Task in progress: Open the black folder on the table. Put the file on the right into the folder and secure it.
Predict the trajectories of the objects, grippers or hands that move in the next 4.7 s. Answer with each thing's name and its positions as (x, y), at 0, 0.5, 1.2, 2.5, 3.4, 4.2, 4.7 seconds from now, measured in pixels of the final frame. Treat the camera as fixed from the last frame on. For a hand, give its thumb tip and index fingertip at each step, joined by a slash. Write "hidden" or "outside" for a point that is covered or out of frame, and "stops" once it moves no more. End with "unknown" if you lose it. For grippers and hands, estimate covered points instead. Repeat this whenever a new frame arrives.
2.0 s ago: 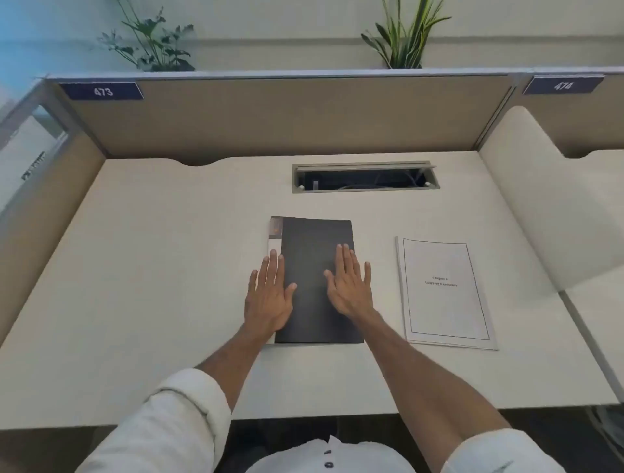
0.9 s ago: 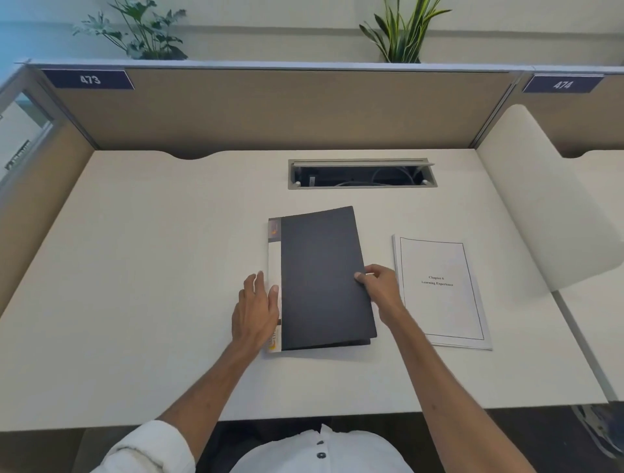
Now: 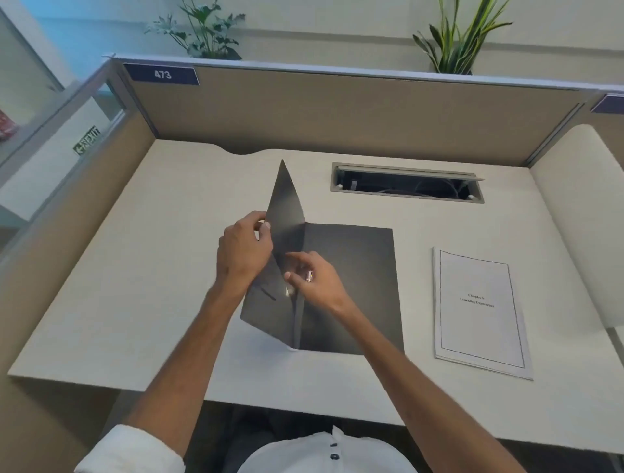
black folder: (312, 283) (297, 280) (306, 283) (306, 284) (304, 284) (305, 285) (299, 281)
left hand: (264, 222)/(266, 217) (233, 265)/(213, 237) (250, 285)/(231, 264) (318, 290)/(306, 256) (311, 271)/(315, 268) (314, 256)/(316, 241) (389, 265)/(388, 242)
right hand: (287, 272)/(286, 253) (268, 304)/(267, 271) (277, 302)/(272, 275) (350, 288)/(355, 263) (351, 288)/(356, 264) (351, 288)/(357, 264) (421, 287)/(430, 265)

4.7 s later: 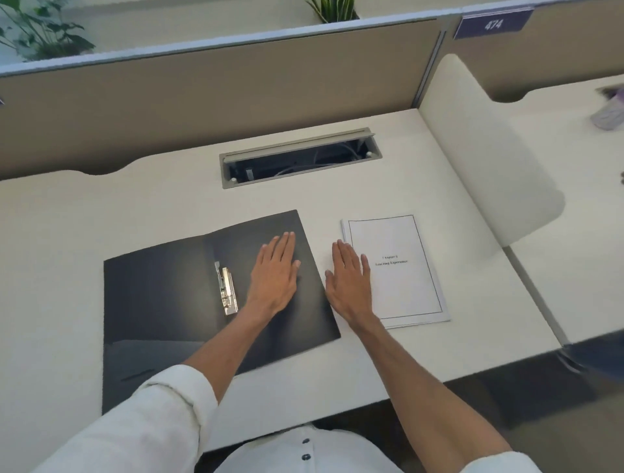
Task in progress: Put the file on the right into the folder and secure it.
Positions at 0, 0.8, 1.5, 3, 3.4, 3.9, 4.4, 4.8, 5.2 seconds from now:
stack of white printed papers: (394, 269) (392, 269) (387, 266) (271, 287) (265, 291) stops
left hand: (294, 259)/(289, 233) (354, 277)/(350, 272) (345, 267)/(343, 274) (222, 322)/(222, 312) (212, 323)/(212, 311) (221, 331)/(222, 323) (225, 336)/(226, 327) (227, 337)/(222, 323) (261, 358)/(242, 307)
right hand: (333, 269)/(338, 243) (426, 268)/(437, 262) (427, 264)/(424, 250) (307, 278)/(309, 264) (302, 283)/(304, 271) (304, 279)/(310, 277) (305, 285)/(307, 284) (313, 277)/(312, 278) (274, 247)/(268, 229)

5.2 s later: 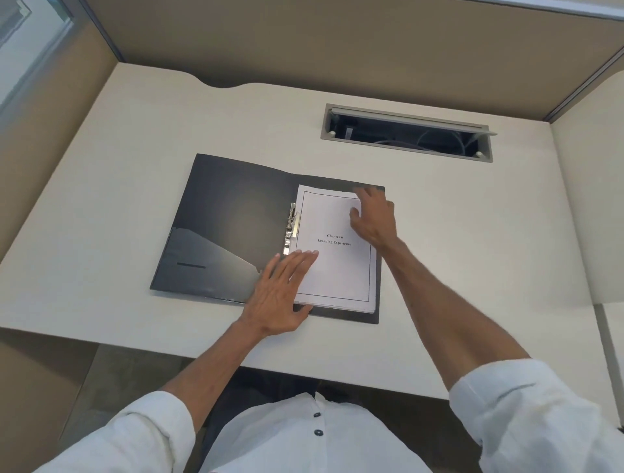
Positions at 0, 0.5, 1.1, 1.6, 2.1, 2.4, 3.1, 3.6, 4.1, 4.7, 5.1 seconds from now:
left hand: (312, 307)/(312, 254) (310, 304)/(320, 258) (312, 305)/(328, 268) (312, 297)/(318, 263) (281, 270)/(280, 263) (277, 269)/(282, 270) (279, 269)/(284, 275) (281, 271)/(285, 273) (277, 267)/(282, 276) (271, 229)/(269, 223) (281, 221)/(289, 198)
right hand: (358, 210)/(357, 191) (345, 196)/(343, 192) (345, 197)/(342, 190) (348, 195)/(347, 185) (390, 261)/(382, 252) (386, 279)/(382, 277) (386, 282)/(386, 276) (386, 280)/(385, 273) (386, 276)/(379, 276) (329, 258)/(331, 231) (328, 258)/(330, 233)

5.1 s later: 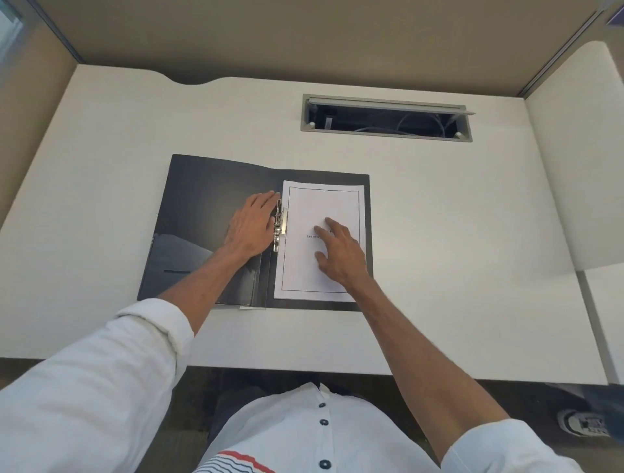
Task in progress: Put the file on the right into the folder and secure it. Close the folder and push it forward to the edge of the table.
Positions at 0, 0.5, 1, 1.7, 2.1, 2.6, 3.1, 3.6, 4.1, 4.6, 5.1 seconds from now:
black folder: (265, 233) (265, 233) (265, 234) (267, 237) (266, 236) (266, 236) (264, 238) (262, 232) (290, 236) (330, 234) (329, 240)
left hand: (268, 218)/(275, 194) (275, 205)/(277, 200) (274, 232)/(276, 223) (277, 245)/(260, 214) (277, 246)/(261, 213) (231, 244)/(211, 215) (169, 250)/(148, 231) (142, 221)/(156, 203) (252, 211)/(248, 170) (316, 249)/(317, 217) (316, 258)/(313, 227)
right hand: (319, 252)/(319, 226) (319, 252)/(319, 226) (318, 251)/(318, 226) (318, 251)/(318, 226) (319, 251)/(319, 225) (292, 246)/(290, 220) (221, 261)/(213, 230) (223, 259)/(216, 225) (275, 177)/(260, 188) (370, 215)/(369, 221) (369, 257)/(368, 240)

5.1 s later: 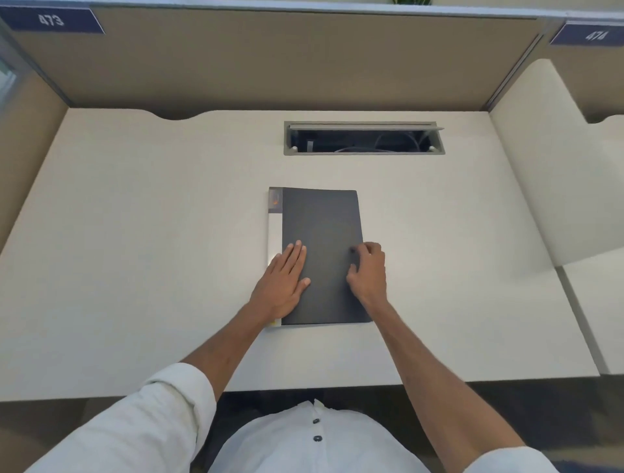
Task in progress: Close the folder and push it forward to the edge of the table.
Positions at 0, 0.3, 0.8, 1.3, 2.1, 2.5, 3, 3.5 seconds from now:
black folder: (318, 256) (316, 254) (287, 247) (245, 223) (237, 171) (239, 160) (241, 157) (239, 152)
left hand: (306, 274)/(301, 245) (302, 275)/(296, 244) (272, 269)/(264, 238) (231, 242)/(223, 213) (220, 188)/(217, 163) (223, 175)/(220, 151) (225, 172)/(222, 148) (227, 162)/(226, 141)
right hand: (357, 270)/(355, 253) (329, 271)/(332, 247) (292, 264)/(296, 235) (251, 235)/(255, 209) (240, 184)/(245, 161) (241, 172)/(247, 151) (241, 168)/(248, 148) (243, 162)/(247, 141)

